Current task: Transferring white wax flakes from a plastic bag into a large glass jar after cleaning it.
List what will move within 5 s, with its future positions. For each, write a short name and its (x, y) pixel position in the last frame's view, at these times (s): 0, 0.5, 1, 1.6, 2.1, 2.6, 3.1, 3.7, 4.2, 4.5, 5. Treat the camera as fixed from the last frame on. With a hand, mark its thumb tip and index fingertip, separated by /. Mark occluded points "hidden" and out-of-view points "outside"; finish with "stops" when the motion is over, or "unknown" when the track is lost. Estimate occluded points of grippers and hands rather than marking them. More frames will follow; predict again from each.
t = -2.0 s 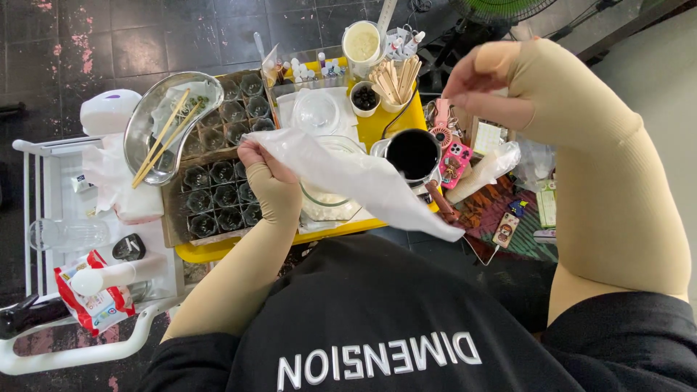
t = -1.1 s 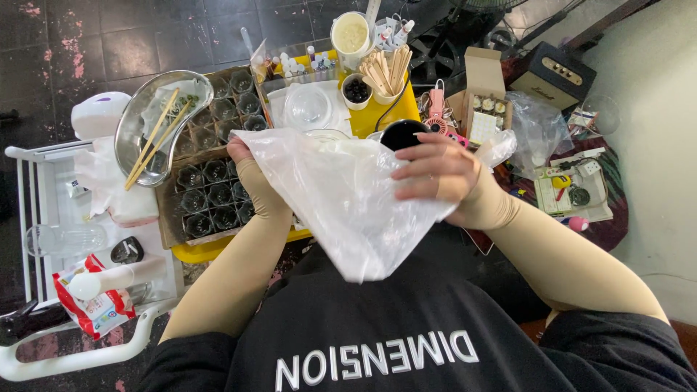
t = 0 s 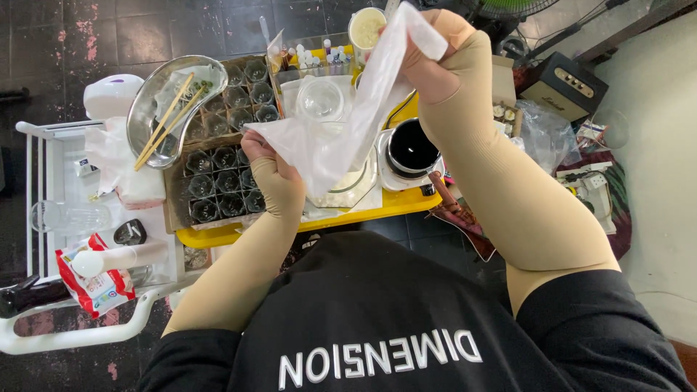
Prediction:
translucent plastic zip bag: (351, 128) (341, 127) (342, 119) (346, 75) (387, 104) (383, 111) (389, 123) (389, 109) (375, 100) (379, 127) (386, 93)
left hand: (283, 140)/(271, 133) (255, 128)/(308, 111) (263, 129)/(307, 114) (295, 133)/(290, 126) (293, 135)/(287, 129) (290, 125)/(287, 125) (289, 126)/(287, 130) (286, 125)/(285, 128) (300, 135)/(285, 117) (310, 141)/(287, 118) (312, 141)/(292, 122)
right hand: (397, 39)/(398, 39) (381, 56)/(368, 71) (392, 37)/(373, 49) (441, 9)/(439, 22) (495, 54)/(511, 0) (469, 84)/(459, 85) (507, 110)/(486, 73) (498, 88)/(505, 95) (470, 46)/(479, 32) (448, 31)/(465, 28) (476, 6)/(484, 10)

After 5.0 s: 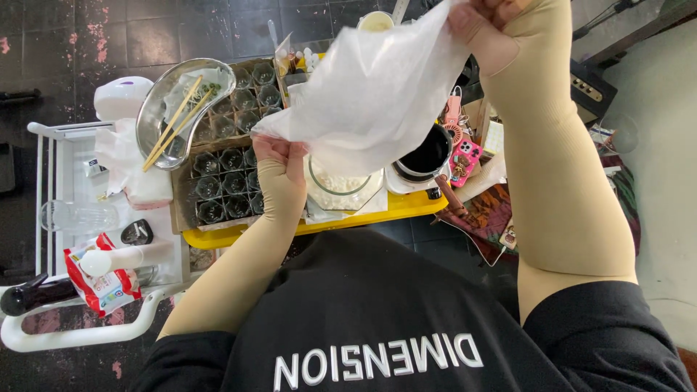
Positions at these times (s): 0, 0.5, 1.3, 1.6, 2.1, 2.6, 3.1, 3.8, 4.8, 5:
translucent plastic zip bag: (370, 96) (364, 83) (356, 112) (367, 89) (346, 117) (331, 108) (329, 111) (350, 108) (343, 111) (342, 110)
left hand: (301, 145)/(281, 126) (297, 145)/(282, 134) (289, 141)/(285, 135) (287, 142)/(283, 138) (282, 149)/(275, 142) (281, 158)/(257, 147) (314, 129)/(165, 59) (332, 100)/(311, 85) (318, 91)/(308, 78) (319, 95)/(308, 82)
right hand: (452, 9)/(460, 12) outside/(459, 28) (405, 91)/(416, 38) (432, 62)/(442, 1) (413, 74)/(409, 59) (393, 82)/(411, 63) (383, 103)/(411, 88) (399, 114)/(401, 77) (406, 101)/(412, 83) (402, 118)/(404, 60)

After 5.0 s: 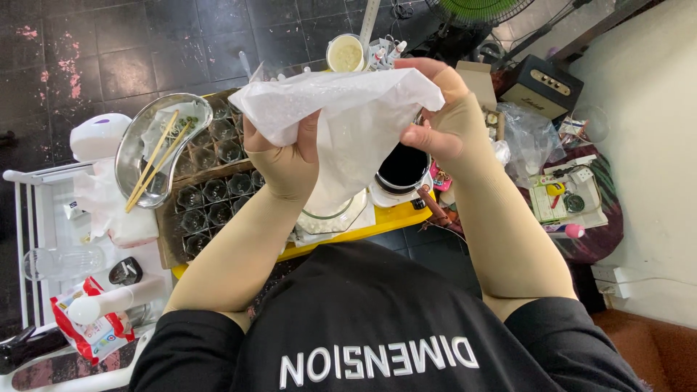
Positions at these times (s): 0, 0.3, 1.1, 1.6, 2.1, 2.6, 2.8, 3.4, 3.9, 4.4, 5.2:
translucent plastic zip bag: (340, 122) (334, 122) (314, 138) (311, 137) (312, 132) (319, 128) (325, 121) (320, 121) (324, 122) (326, 117) (357, 121)
left hand: (317, 106)/(307, 94) (306, 110)/(295, 100) (279, 114)/(283, 105) (277, 113)/(285, 108) (273, 109)/(278, 101) (281, 106)/(278, 95) (292, 105)/(279, 95) (286, 98)/(284, 89) (292, 96)/(286, 90) (291, 90)/(284, 83) (315, 155)/(305, 134)
right hand: (398, 131)/(401, 75) (360, 152)/(357, 129) (345, 166)/(353, 144) (359, 142)/(345, 127) (353, 147)/(348, 121) (373, 124)/(364, 112) (385, 106)/(373, 89) (349, 129)/(352, 96) (356, 124)/(363, 100) (389, 158)/(387, 68) (375, 131)/(374, 120)

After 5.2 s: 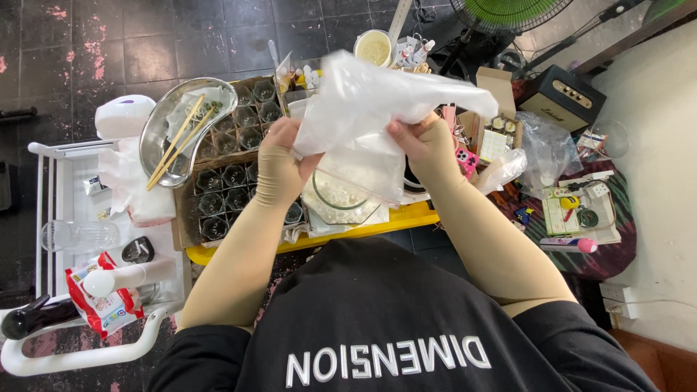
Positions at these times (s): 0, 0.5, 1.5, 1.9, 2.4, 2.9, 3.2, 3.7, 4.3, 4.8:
translucent plastic zip bag: (370, 118) (378, 121) (384, 135) (383, 107) (363, 94) (369, 81) (370, 75) (404, 94) (407, 99) (219, 98)
left hand: (328, 150)/(318, 129) (306, 129)/(303, 122) (328, 144)/(325, 132) (322, 130)/(318, 117) (323, 128)/(321, 100) (320, 121)/(319, 107) (333, 117)/(324, 98) (363, 130)/(363, 77) (360, 133)/(380, 91) (173, 122)/(182, 123)
right hand: (388, 128)/(387, 118) (377, 148)/(380, 124) (355, 163)/(358, 125) (359, 159)/(359, 129) (362, 161)/(368, 127) (371, 163)/(374, 140) (378, 158)/(383, 149) (447, 135)/(439, 140) (501, 167)/(507, 88) (298, 66)/(289, 55)

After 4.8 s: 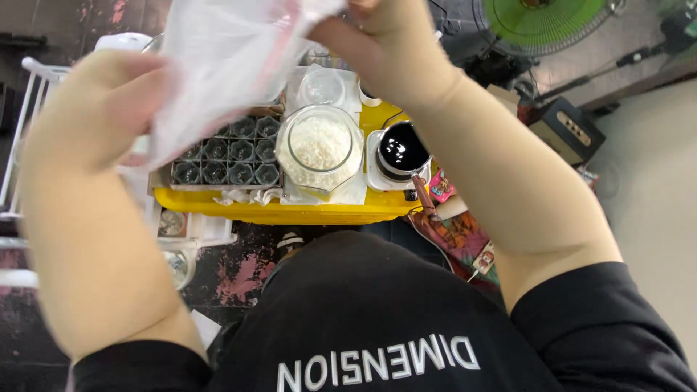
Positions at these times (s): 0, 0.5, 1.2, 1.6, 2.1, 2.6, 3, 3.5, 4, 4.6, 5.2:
translucent plastic zip bag: (223, 65) (179, 199) (151, 180) (154, 238) (183, 231) (215, 191) (218, 217) (197, 263) (197, 313) (196, 305) (211, 284)
left hand: (174, 84)/(185, 87) (84, 219)/(121, 185) (142, 205)/(133, 193) (111, 227)/(97, 219) (166, 194)/(168, 192) (140, 217)/(213, 191) (230, 226)/(190, 207) (196, 269)/(189, 257) (208, 326)/(189, 321) (212, 300)/(209, 295) (234, 286)/(231, 283)
right hand: (309, 40)/(300, 27) (226, 178)/(215, 170) (190, 193)/(173, 158) (224, 205)/(209, 197) (203, 210)/(198, 183) (231, 191)/(230, 169) (244, 216)/(233, 204) (222, 266)/(204, 264) (216, 298)/(209, 297) (248, 281)/(239, 276) (264, 278)/(257, 277)

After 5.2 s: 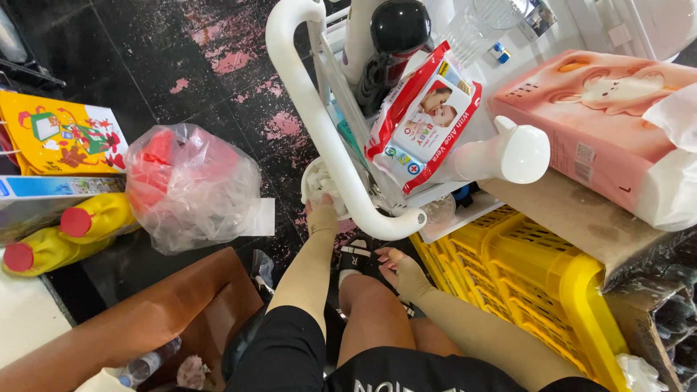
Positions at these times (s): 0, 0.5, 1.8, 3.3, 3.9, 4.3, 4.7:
left hand: (332, 211)/(331, 203) (337, 227)/(332, 210) (351, 233)/(338, 208) outside outside outside outside
right hand: (384, 268)/(378, 256) (380, 263)/(374, 255) (408, 280)/(405, 269) outside outside outside outside

